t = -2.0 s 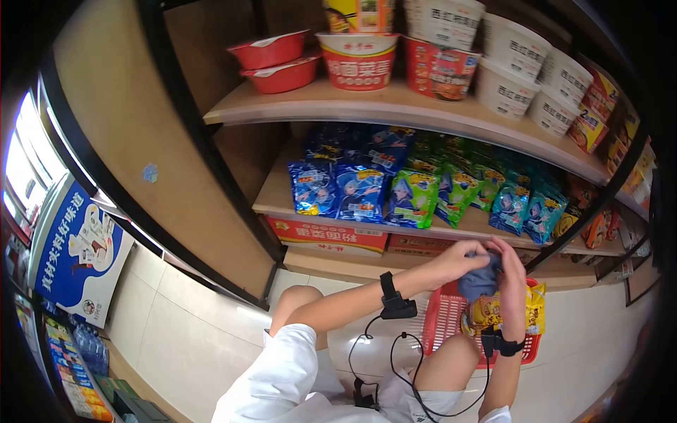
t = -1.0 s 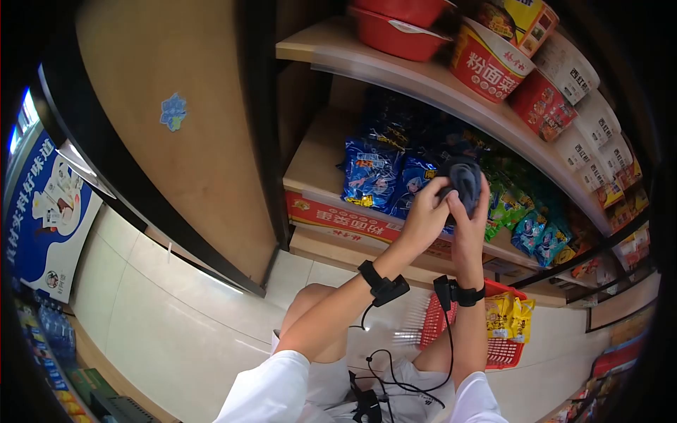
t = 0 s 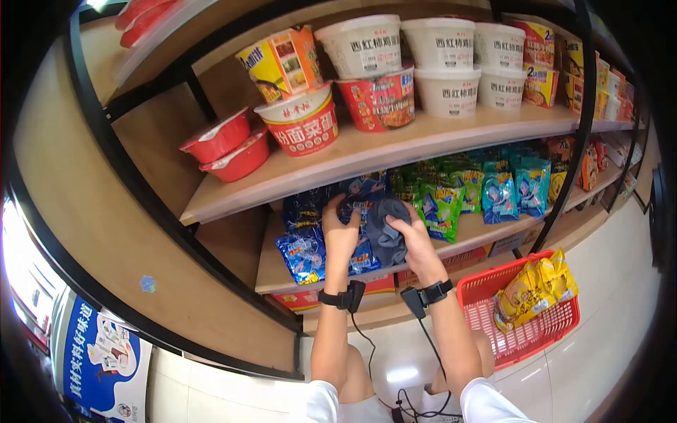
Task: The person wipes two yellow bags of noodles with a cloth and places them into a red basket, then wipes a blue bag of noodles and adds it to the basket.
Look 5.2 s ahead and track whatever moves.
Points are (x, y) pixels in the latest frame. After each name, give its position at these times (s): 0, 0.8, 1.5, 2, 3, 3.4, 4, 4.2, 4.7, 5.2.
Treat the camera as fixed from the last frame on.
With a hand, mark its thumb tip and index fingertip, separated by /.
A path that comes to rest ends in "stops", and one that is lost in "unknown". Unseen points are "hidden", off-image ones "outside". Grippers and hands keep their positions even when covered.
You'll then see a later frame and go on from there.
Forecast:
gray-blue cloth: (387, 227) (396, 233) (399, 250) (374, 272) (392, 266) (418, 249) (401, 265) (370, 286) (424, 258) (421, 282)
blue noodle bag: (362, 197) (366, 242) (388, 258) (386, 240) (395, 243) (386, 253) (377, 247) (389, 247) (380, 247) (393, 244)
left hand: (356, 208)/(342, 194) (332, 231)/(364, 221) (369, 237)/(390, 235) (356, 234)/(384, 231) (367, 235)/(395, 236) (363, 237)/(392, 236) (349, 234)/(385, 224) (366, 237)/(409, 234) (347, 233)/(376, 223) (362, 231)/(377, 227)
right hand: (389, 219)/(390, 202) (396, 235)/(396, 210) (401, 257)/(387, 247) (379, 285)/(363, 276) (396, 276)/(385, 265) (415, 260)/(409, 248) (401, 277)/(399, 272) (378, 298)/(368, 294) (425, 246)/(424, 235) (405, 252)/(409, 239)

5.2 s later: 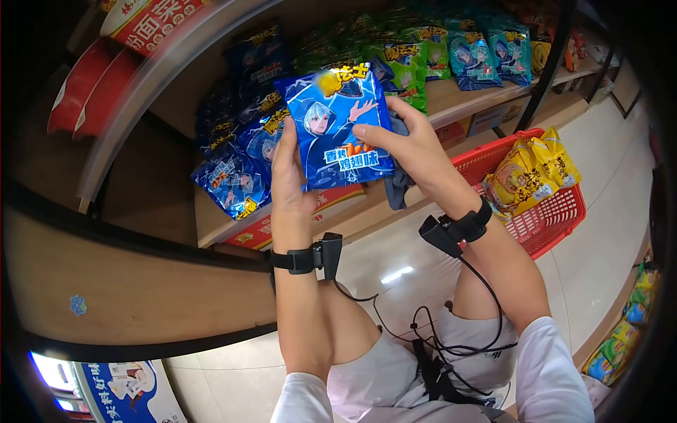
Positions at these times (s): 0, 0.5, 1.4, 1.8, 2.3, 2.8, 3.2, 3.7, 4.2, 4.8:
gray-blue cloth: (398, 174) (372, 139) (366, 134) (375, 114) (351, 151) (350, 138) (415, 95) (359, 138) (400, 101) (386, 119)
blue noodle bag: (338, 127) (332, 108) (311, 129) (308, 125) (316, 126) (359, 118) (375, 141) (380, 116) (360, 135) (304, 137)
left hand: (284, 119)/(308, 110) (318, 107)/(315, 80) (267, 128)/(297, 103) (256, 128)/(291, 100) (266, 123)/(307, 100) (296, 122)/(359, 116) (310, 113)/(370, 96) (326, 129)/(370, 116) (304, 127)/(353, 96) (243, 132)/(290, 94)
right hand: (359, 129)/(362, 111) (353, 152)/(361, 114) (366, 160)/(356, 140) (380, 132)/(370, 116) (359, 169)/(338, 150) (360, 165)/(331, 144) (414, 100)/(399, 70) (358, 160)/(340, 133) (402, 117)/(393, 88) (389, 135)/(385, 112)

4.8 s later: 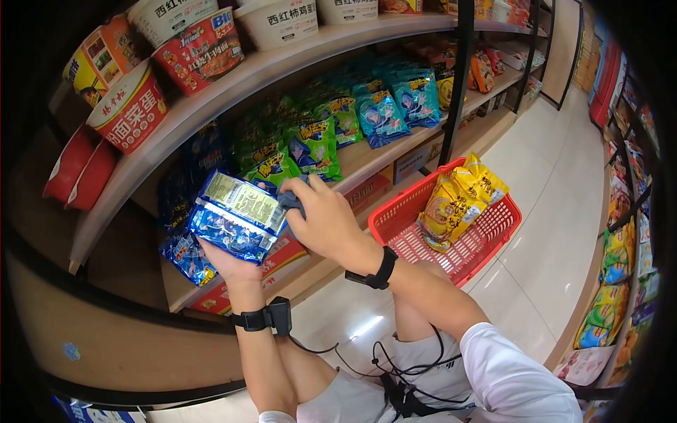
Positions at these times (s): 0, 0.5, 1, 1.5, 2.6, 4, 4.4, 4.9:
gray-blue cloth: (292, 197) (286, 216) (398, 217) (516, 177) (520, 218) (510, 213) stops
blue noodle bag: (239, 217) (247, 204) (352, 178) (463, 188) (500, 212) (489, 228) (490, 223) (488, 229)
left hand: (196, 217)/(225, 184) (216, 215)/(238, 189) (340, 201)/(323, 177) (447, 204)/(437, 176) (490, 229)/(485, 228) (493, 216)/(488, 220) (495, 212)/(495, 217) (489, 234)/(489, 237)
right hand: (296, 208)/(291, 192) (264, 239)/(279, 199) (366, 172)/(358, 167) (497, 175)/(500, 165) (513, 207)/(517, 209) (502, 204)/(505, 206) stops

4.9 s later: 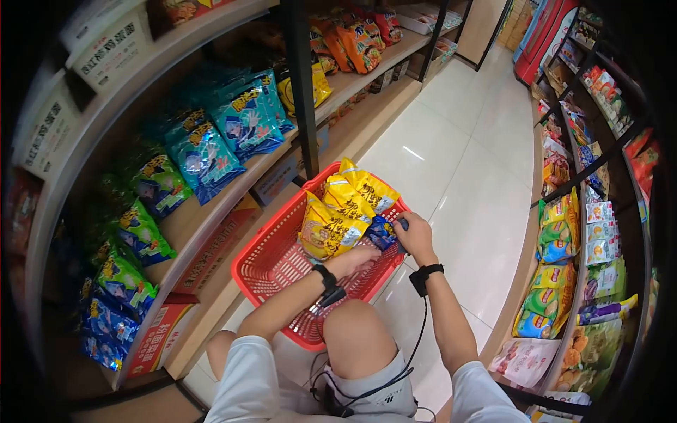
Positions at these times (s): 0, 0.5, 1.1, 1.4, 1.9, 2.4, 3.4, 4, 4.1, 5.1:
gray-blue cloth: (402, 226) (293, 295) (99, 358) (118, 339) (124, 340) (111, 355) outside (149, 397) (155, 409) (148, 399)
blue noodle bag: (112, 315) (112, 315) (112, 315) (112, 315) (104, 311) (92, 347) (127, 383) (145, 350) (147, 350) (132, 360)
left hand: (380, 252)/(381, 254) (230, 292)/(246, 296) (81, 367)/(73, 360) (101, 350)/(96, 339) (98, 340)/(94, 331) (76, 377)/(81, 350) (122, 416)/(117, 395) (121, 370)/(132, 354) (117, 365)/(129, 347) (111, 381)/(114, 360)
right hand: (396, 223)/(400, 219) (274, 268)/(270, 263) (78, 348)/(76, 334) (99, 330)/(96, 308) (100, 328)/(99, 298) (84, 336)/(82, 326) outside (157, 401)/(142, 403) (165, 415)/(154, 421) (158, 400)/(136, 400)

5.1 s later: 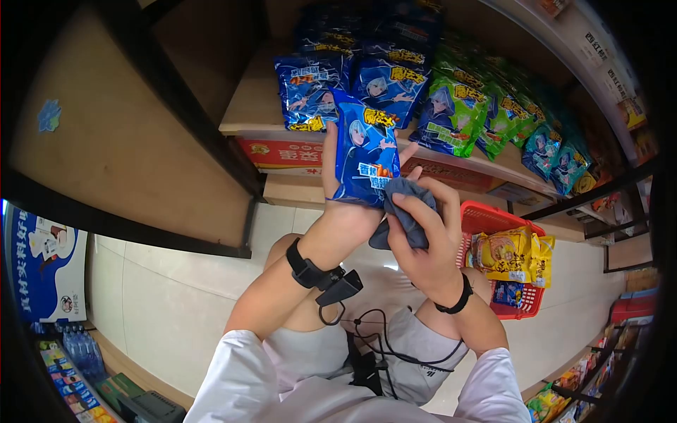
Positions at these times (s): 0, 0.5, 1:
gray-blue cloth: (405, 214) (400, 237) (408, 220)
blue noodle bag: (365, 150) (385, 161) (368, 151)
left hand: (334, 126)/(386, 127) (366, 137)/(397, 152) (345, 132)/(391, 125)
right hand: (394, 226)/(396, 196) (389, 248)/(372, 245) (400, 235)/(389, 222)

